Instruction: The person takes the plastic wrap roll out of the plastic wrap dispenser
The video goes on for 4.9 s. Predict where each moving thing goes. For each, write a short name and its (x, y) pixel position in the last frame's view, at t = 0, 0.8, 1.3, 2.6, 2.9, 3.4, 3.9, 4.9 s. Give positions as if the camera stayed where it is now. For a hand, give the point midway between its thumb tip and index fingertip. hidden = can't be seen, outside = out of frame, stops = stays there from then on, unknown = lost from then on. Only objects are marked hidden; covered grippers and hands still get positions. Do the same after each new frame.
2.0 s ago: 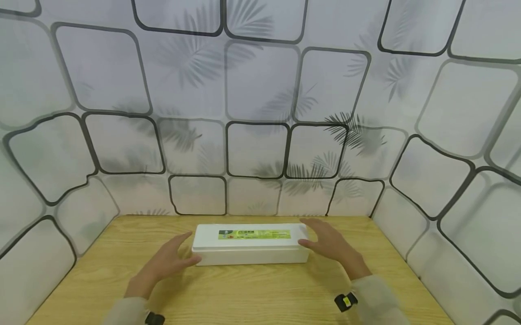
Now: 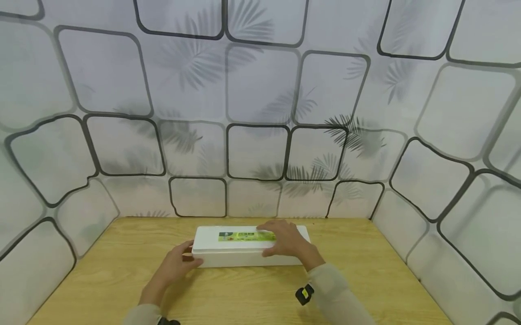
white dispenser lid with green label: (252, 237) (252, 238) (252, 238) (271, 236) (278, 236) (287, 239) (296, 238) (321, 234)
right hand: (259, 241) (257, 243) (257, 244) (278, 244) (283, 246) (291, 247) (300, 247) (323, 242)

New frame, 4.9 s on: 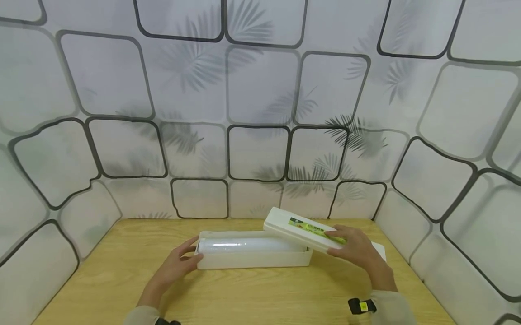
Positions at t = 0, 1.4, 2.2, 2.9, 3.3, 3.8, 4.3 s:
white dispenser lid with green label: (322, 235) (351, 236) (355, 241) (354, 245) (356, 247) stops
right hand: (325, 242) (351, 242) (354, 246) (352, 251) stops

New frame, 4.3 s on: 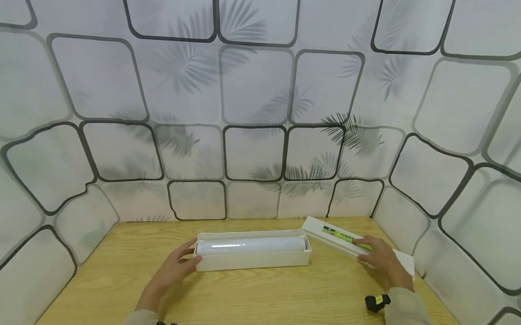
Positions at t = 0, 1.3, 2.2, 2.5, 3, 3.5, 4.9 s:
right hand: (355, 249) (327, 237) (301, 240) (292, 239) (282, 239) (281, 242) (277, 240)

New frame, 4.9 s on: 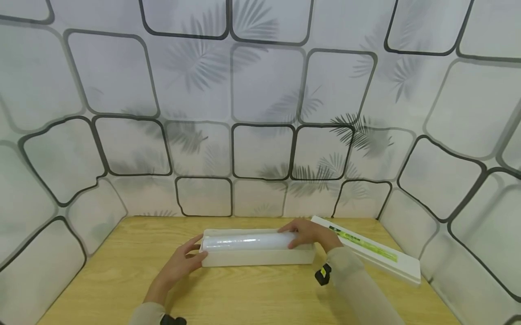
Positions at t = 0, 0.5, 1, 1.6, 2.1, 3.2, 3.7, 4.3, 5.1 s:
plastic wrap roll: (256, 242) (254, 241) (247, 238) (246, 237) (247, 235) (279, 246) (295, 259) (305, 262) (315, 265)
white plastic dispenser box: (257, 254) (256, 253) (248, 252) (247, 252) (248, 251) (247, 248) stops
left hand: (206, 244) (204, 243) (197, 243) stops
right hand: (282, 239) (278, 237) (272, 233) (271, 231) (274, 230) (311, 243) (326, 255) (336, 259) (344, 264)

